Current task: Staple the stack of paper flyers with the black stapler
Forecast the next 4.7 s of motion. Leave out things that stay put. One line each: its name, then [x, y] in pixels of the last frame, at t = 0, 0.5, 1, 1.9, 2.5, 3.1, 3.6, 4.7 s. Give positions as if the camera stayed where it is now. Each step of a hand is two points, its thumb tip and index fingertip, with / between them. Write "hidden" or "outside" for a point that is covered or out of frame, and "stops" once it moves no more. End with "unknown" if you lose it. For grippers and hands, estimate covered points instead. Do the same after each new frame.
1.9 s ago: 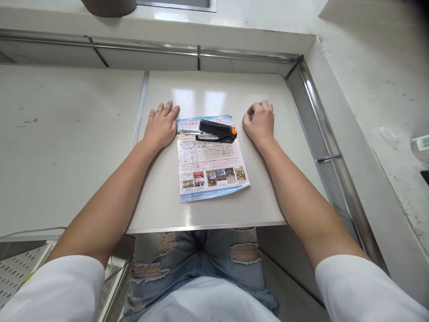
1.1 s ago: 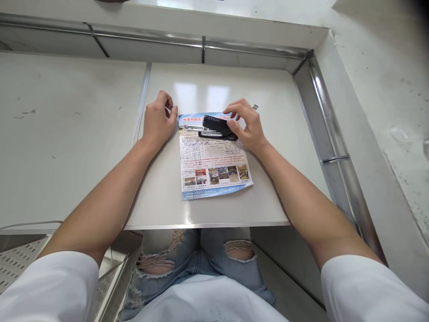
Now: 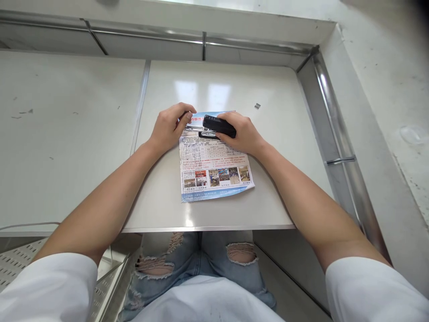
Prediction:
strip of staples: [182, 116] [183, 121] [190, 119] [191, 126] [190, 126] [190, 127] [191, 128] hidden
left hand: [192, 112]/[195, 114] [192, 112]/[196, 116] [198, 120]/[199, 116] [197, 131]/[199, 128] stops

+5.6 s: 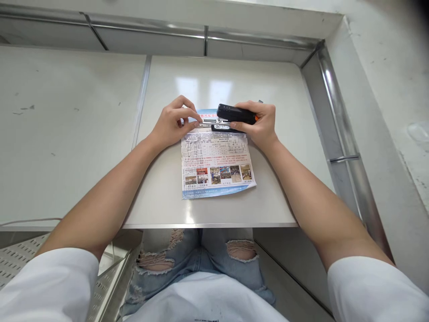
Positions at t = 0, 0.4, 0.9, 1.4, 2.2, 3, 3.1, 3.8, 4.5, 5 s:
black stapler with orange button: [235, 116] [234, 119] [220, 131] [224, 118] [250, 110] [250, 114] [250, 116] [238, 120] [232, 124] [231, 126]
stack of paper flyers: [217, 155] [217, 155] [217, 155] [217, 155] [203, 162] [208, 158] [209, 158] [206, 171] [206, 175] [207, 175]
left hand: [201, 123]/[201, 122] [203, 128]/[203, 129] [208, 136]/[196, 131] [200, 123]/[190, 124] [185, 133]/[201, 124] [191, 125]/[196, 120] [192, 124]/[197, 121] [197, 132]/[203, 131] stops
right hand: [227, 126]/[231, 111] [226, 129]/[229, 116] [214, 141]/[215, 126] [217, 126]/[222, 111] [245, 115]/[242, 104] [247, 120]/[243, 108] [246, 122]/[241, 110] [231, 108]/[237, 126] [228, 118]/[231, 132] [226, 119]/[228, 133]

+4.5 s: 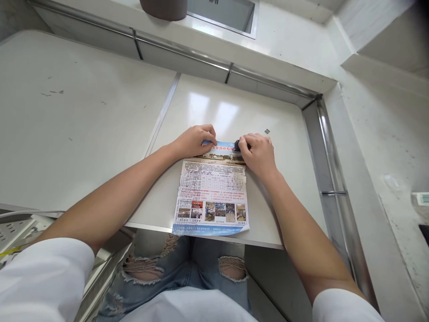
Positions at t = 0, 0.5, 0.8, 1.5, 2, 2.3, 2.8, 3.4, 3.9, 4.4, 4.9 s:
black stapler with orange button: [244, 145] [243, 146] [242, 146] [247, 148] [251, 147] [252, 147] [252, 139] [227, 150] [232, 155] [266, 147] [262, 149]
stack of paper flyers: [212, 186] [213, 186] [213, 187] [212, 187] [211, 187] [212, 187] [215, 187] [216, 188] [226, 187] [256, 175] [252, 176]
left hand: [211, 145]/[216, 148] [212, 144]/[216, 147] [211, 144]/[216, 147] [211, 145]/[216, 148] [211, 144]/[216, 147] [211, 144]/[216, 147] [209, 148]/[219, 150] [203, 114]/[199, 126] [201, 115]/[189, 128] stops
right hand: [242, 139]/[242, 151] [240, 140]/[239, 152] [241, 140]/[238, 152] [236, 141]/[234, 147] [232, 141]/[232, 146] [235, 139]/[233, 145] [250, 144]/[252, 137] [224, 154]/[231, 148] [231, 163]/[238, 155] [261, 155]/[266, 149] [269, 132]/[269, 124]

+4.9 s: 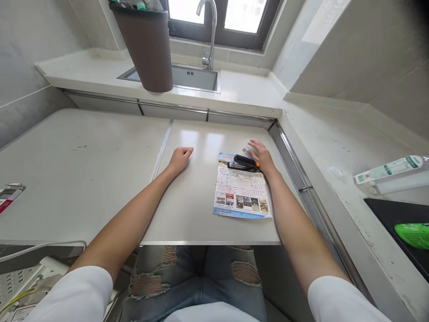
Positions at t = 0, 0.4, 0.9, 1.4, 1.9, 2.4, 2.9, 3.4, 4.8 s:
black stapler with orange button: [244, 164] [244, 164] [230, 166] [182, 171] [178, 174] stops
stack of paper flyers: [241, 186] [241, 186] [223, 189] [176, 197] [170, 205] stops
left hand: [192, 148]/[182, 155] [196, 153]/[185, 159] [192, 149]/[182, 158] [152, 155]/[148, 167] [150, 159]/[141, 172] [155, 172]/[144, 179] [163, 180]/[150, 182] [164, 180]/[151, 181] [209, 184]/[190, 186]
right hand: [247, 151]/[246, 145] [244, 154]/[238, 150] [232, 156]/[228, 157] [188, 157]/[183, 157] [229, 173]/[245, 175] [246, 179]/[257, 180] [246, 177]/[252, 177] [244, 174]/[249, 177] [247, 165]/[253, 171]

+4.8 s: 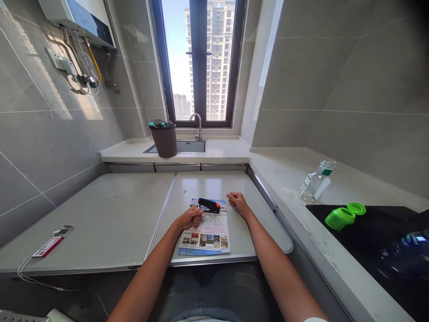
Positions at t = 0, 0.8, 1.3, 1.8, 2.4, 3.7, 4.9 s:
black stapler with orange button: [209, 206] [209, 205] [211, 204] [211, 204] [210, 204] [208, 204] [216, 196]
left hand: [203, 210]/[191, 215] [193, 195]/[193, 199] [198, 198]/[195, 202] [203, 212]/[204, 205] [204, 210]/[203, 205] [200, 200]/[195, 197] [196, 196]/[194, 194]
right hand: [227, 194]/[235, 199] [211, 209]/[213, 205] [223, 196]/[224, 203] [224, 198]/[225, 205] [224, 200]/[231, 205] [211, 210]/[209, 206] [217, 199]/[216, 195]

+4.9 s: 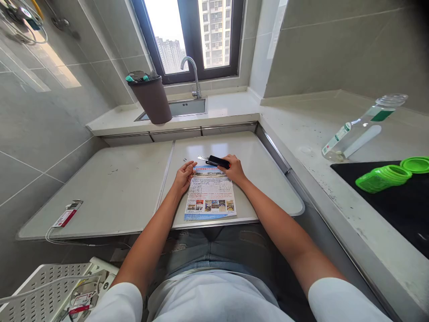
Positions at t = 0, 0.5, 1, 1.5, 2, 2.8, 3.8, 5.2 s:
black stapler with orange button: [218, 163] [213, 172] stops
left hand: [194, 165]/[193, 162] [191, 164]/[191, 164] [203, 173]/[199, 162] [207, 179]/[204, 168] [196, 166]/[195, 163] [185, 168]/[187, 170] [188, 168]/[190, 169] [198, 171]/[202, 172]
right hand: [218, 166]/[218, 162] [212, 178]/[215, 176] [216, 168]/[211, 169] [208, 179]/[201, 176] [218, 158]/[214, 157] [240, 161]/[235, 156] [238, 156]/[235, 154] [212, 177]/[209, 170]

